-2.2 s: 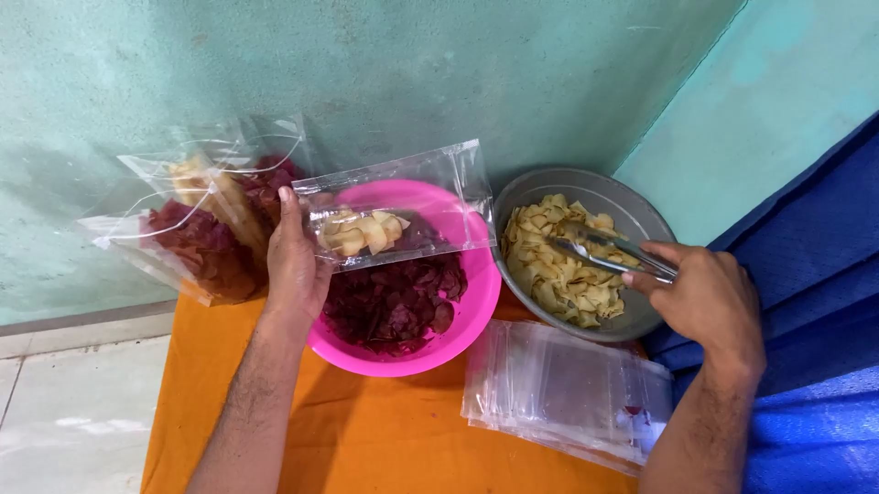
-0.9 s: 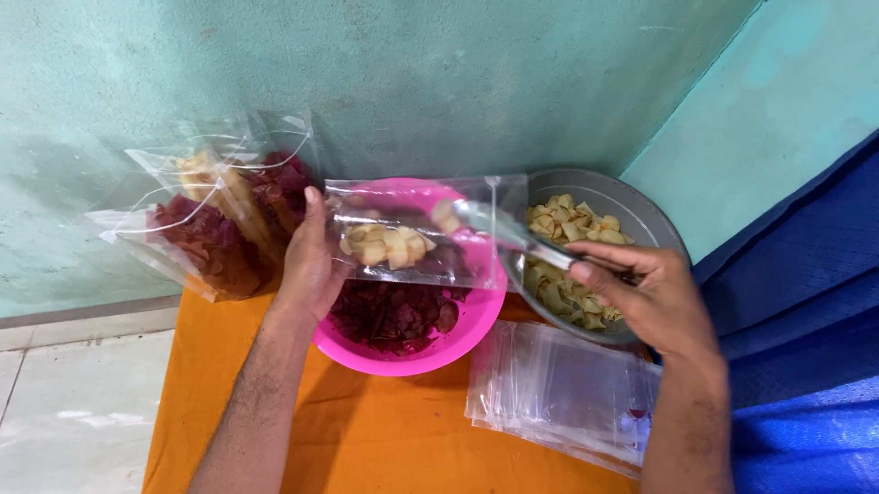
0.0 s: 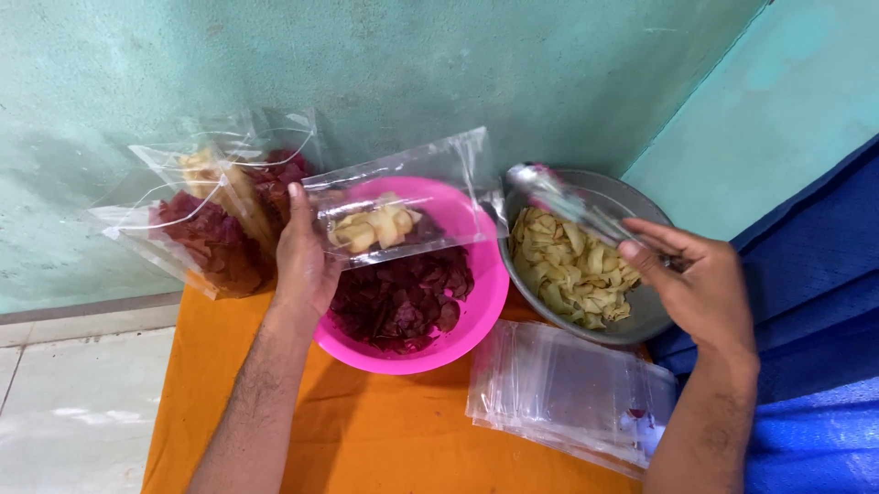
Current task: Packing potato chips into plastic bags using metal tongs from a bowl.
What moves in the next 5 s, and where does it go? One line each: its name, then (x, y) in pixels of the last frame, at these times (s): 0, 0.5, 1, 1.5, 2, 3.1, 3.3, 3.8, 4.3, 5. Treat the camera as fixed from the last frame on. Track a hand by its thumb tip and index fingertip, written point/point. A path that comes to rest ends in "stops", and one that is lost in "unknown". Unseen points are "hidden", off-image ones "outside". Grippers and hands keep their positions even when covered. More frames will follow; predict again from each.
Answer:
clear plastic bag with yellow chips: (401, 203) (405, 201) (405, 200) (409, 209) (420, 225) (412, 198) (412, 196) (420, 185) (473, 172) (409, 186)
metal tongs: (591, 215) (634, 266) (592, 224) (597, 250) (556, 233) (606, 244) (587, 247) (595, 266) stops
large pale potato chip: hidden hidden (525, 178) (510, 209) (492, 206) (428, 213) (428, 212) (440, 199) (480, 184) (402, 239)
left hand: (293, 187)/(346, 200) (292, 185)/(343, 198) (289, 186)/(343, 199) (302, 184)/(352, 203) (322, 186)/(362, 204) (326, 195)/(350, 199) (323, 193)/(351, 198) (329, 192)/(356, 194) (382, 213)/(383, 189) (418, 297)/(383, 223)
right hand: (621, 247)/(624, 223) (645, 282)/(667, 264) (657, 261)/(641, 243) (647, 262)/(613, 272) (605, 262)/(595, 240) (621, 258)/(633, 244) (606, 273)/(613, 247) (534, 293)/(528, 260) (449, 245)/(441, 243) (447, 249)/(438, 250)

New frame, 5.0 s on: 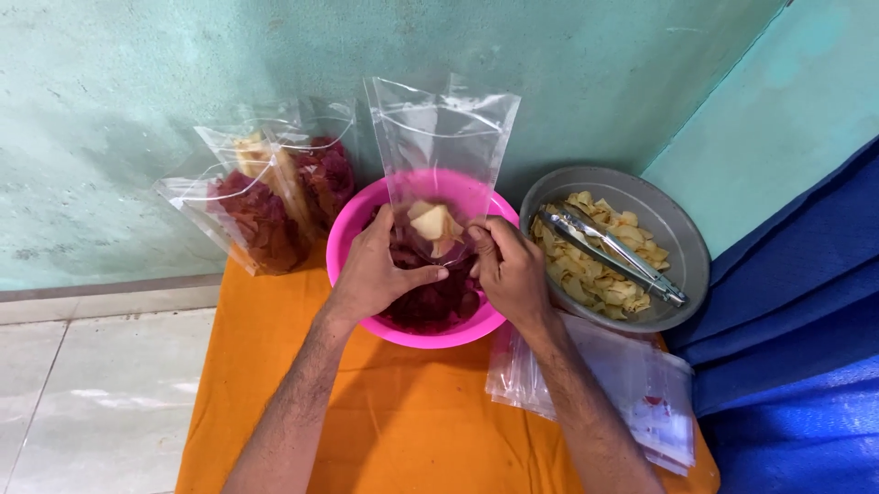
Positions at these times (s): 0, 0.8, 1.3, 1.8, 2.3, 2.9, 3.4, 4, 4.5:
left hand: (444, 275)/(414, 206) (448, 270)/(429, 204) (448, 289)/(435, 213) (437, 255)/(431, 210) (425, 234)/(423, 207) (427, 239)/(416, 185) (424, 231)/(411, 190) (413, 236)/(427, 213) (411, 241)/(427, 201)

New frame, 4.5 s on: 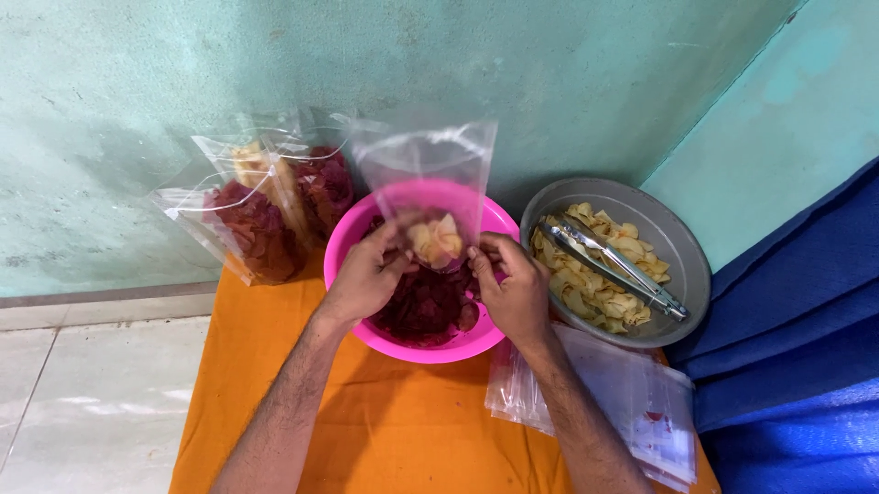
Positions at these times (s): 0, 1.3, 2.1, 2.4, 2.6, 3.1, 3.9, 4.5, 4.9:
clear plastic bag with yellow chips: (431, 195) (463, 182) (431, 185) (409, 199) (402, 206) (398, 214) (385, 216) (389, 233) (388, 237)
left hand: (411, 252)/(427, 211) (439, 285)/(424, 226) (437, 281)/(413, 214) (437, 276)/(392, 207) (438, 279)/(389, 192) (433, 257)/(397, 214) (408, 256)/(401, 190) (360, 240)/(380, 180) (359, 211)/(357, 200)
right hand: (477, 247)/(475, 240) (454, 261)/(452, 257) (460, 257)/(458, 252) (446, 271)/(442, 263) (436, 280)/(433, 271) (430, 294)/(422, 281) (423, 318)/(441, 231) (440, 314)/(439, 248) (426, 320)/(439, 261)

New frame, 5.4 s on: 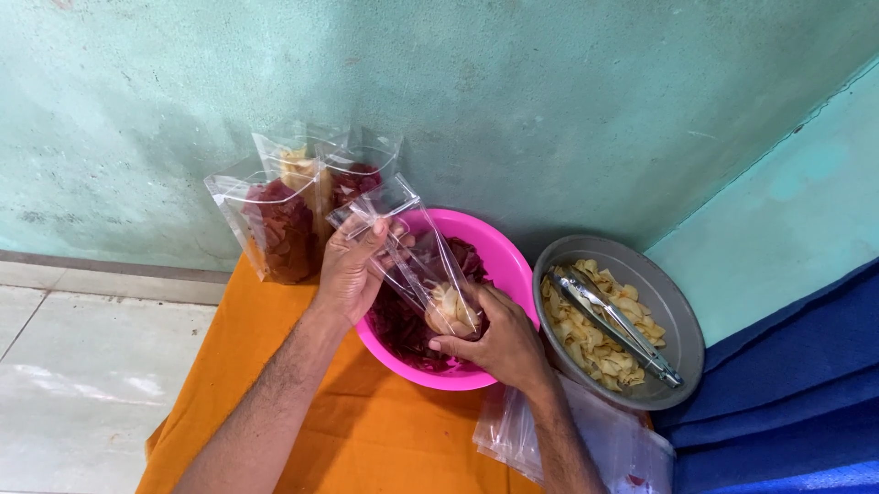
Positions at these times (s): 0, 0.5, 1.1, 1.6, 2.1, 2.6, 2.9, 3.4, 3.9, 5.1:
clear plastic bag with yellow chips: (411, 258) (410, 257) (407, 256) (406, 255) (405, 254) (425, 241) (429, 233) (451, 223) (464, 214) (475, 224)
metal tongs: (615, 324) (615, 324) (615, 324) (615, 324) (615, 324) (615, 324) (615, 324) (615, 324) (615, 324) (669, 311)
left hand: (384, 223)/(383, 216) (382, 220)/(375, 220) (384, 216)/(377, 218) (384, 216)/(375, 220) (379, 217)/(376, 215) (449, 302)/(452, 235) (461, 306)/(456, 245) (458, 316)/(445, 244) (447, 300)/(433, 232) (449, 303)/(434, 242)
right hand: (435, 349)/(456, 288) (435, 345)/(454, 296) (435, 346)/(453, 300) (439, 345)/(455, 310) (436, 346)/(453, 282) (441, 331)/(459, 287) (434, 340)/(467, 260) (451, 316)/(461, 264) (472, 300)/(481, 266) (682, 334)/(693, 311)

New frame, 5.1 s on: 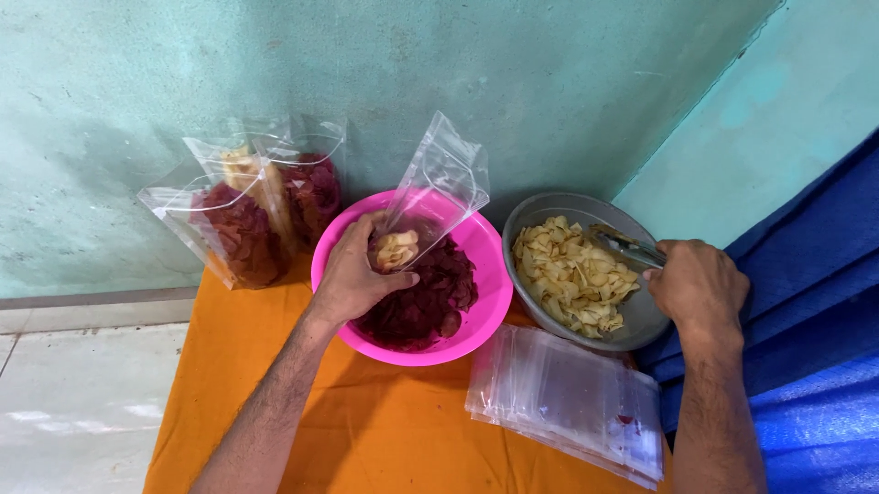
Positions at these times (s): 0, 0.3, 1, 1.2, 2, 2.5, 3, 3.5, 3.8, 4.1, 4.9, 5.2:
clear plastic bag with yellow chips: (431, 196) (431, 198) (446, 217) (448, 220) (446, 264) (447, 255) (452, 253) (435, 220) (437, 204) (411, 167) (429, 198) (435, 218)
metal tongs: (636, 252) (623, 250) (615, 240) (610, 234) (487, 271) (487, 259) (476, 241) (561, 235) (613, 256) (654, 274) (632, 237) (583, 229)
round potato chip: hidden hidden (545, 188) (531, 181) (405, 249) (402, 248) hidden hidden hidden hidden hidden hidden
yellow potato chip: hidden hidden hidden hidden hidden hidden hidden hidden hidden hidden (552, 177) (511, 205)
left hand: (418, 279)/(394, 220) (417, 280)/(394, 220) (412, 281)/(390, 217) (400, 276)/(387, 212) (381, 264)/(391, 213) (387, 270)/(388, 211) (398, 271)/(391, 214) (386, 256)/(365, 202) (399, 252)/(371, 204) (361, 227)/(353, 196) (373, 248)/(363, 201) (380, 260)/(371, 208)
right hand: (650, 274)/(659, 249) (642, 277)/(644, 241) (629, 271)/(637, 246) (631, 274)/(639, 247) (509, 293)/(503, 265) (514, 285)/(513, 248) (532, 253)/(509, 238) (573, 276)/(588, 220) (632, 286)/(646, 252) (668, 301)/(683, 277) (650, 261)/(671, 237) (640, 250)/(629, 233)

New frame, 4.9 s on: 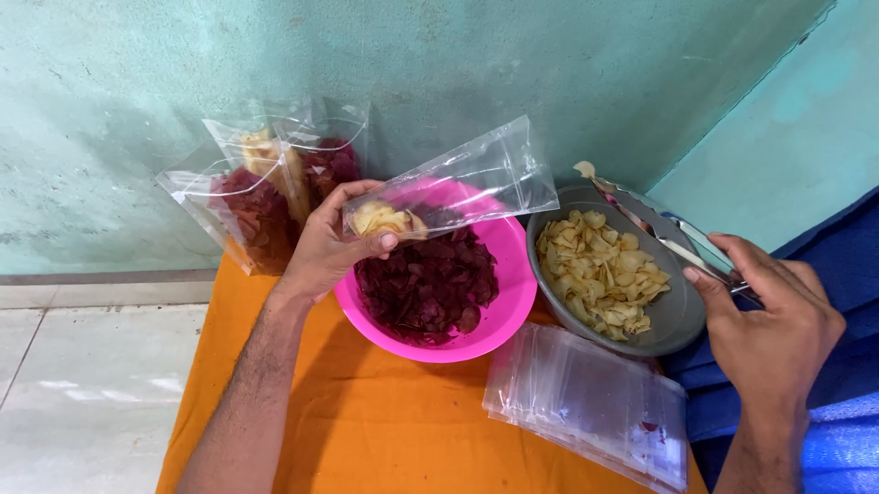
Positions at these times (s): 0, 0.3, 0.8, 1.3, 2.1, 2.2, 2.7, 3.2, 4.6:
clear plastic bag with yellow chips: (453, 189) (459, 211) (461, 242) (456, 243) (415, 152) (399, 143) (407, 148) (416, 153) (448, 243)
metal tongs: (673, 239) (620, 229) (490, 237) (482, 242) (666, 235) (660, 248) (682, 269) (654, 252) (510, 254)
yellow potato chip: (585, 170) (540, 199) (411, 244) hidden hidden hidden hidden hidden hidden
yellow potato chip: hidden hidden hidden hidden hidden hidden hidden (590, 212) (417, 216)
left hand: (393, 240)/(384, 190) (400, 253)/(392, 198) (408, 284)/(403, 208) (403, 281)/(397, 204) (375, 229)/(369, 186) (363, 224)/(363, 180) (372, 226)/(357, 180) (377, 233)/(362, 181) (396, 272)/(389, 197)
right hand: (690, 265)/(715, 239) (680, 253)/(670, 234) (552, 253)/(542, 247) (538, 273)/(522, 233) (680, 270)/(709, 226) (675, 281)/(699, 245) (700, 298)/(722, 269) (666, 274)/(680, 253) (542, 296)/(540, 249)

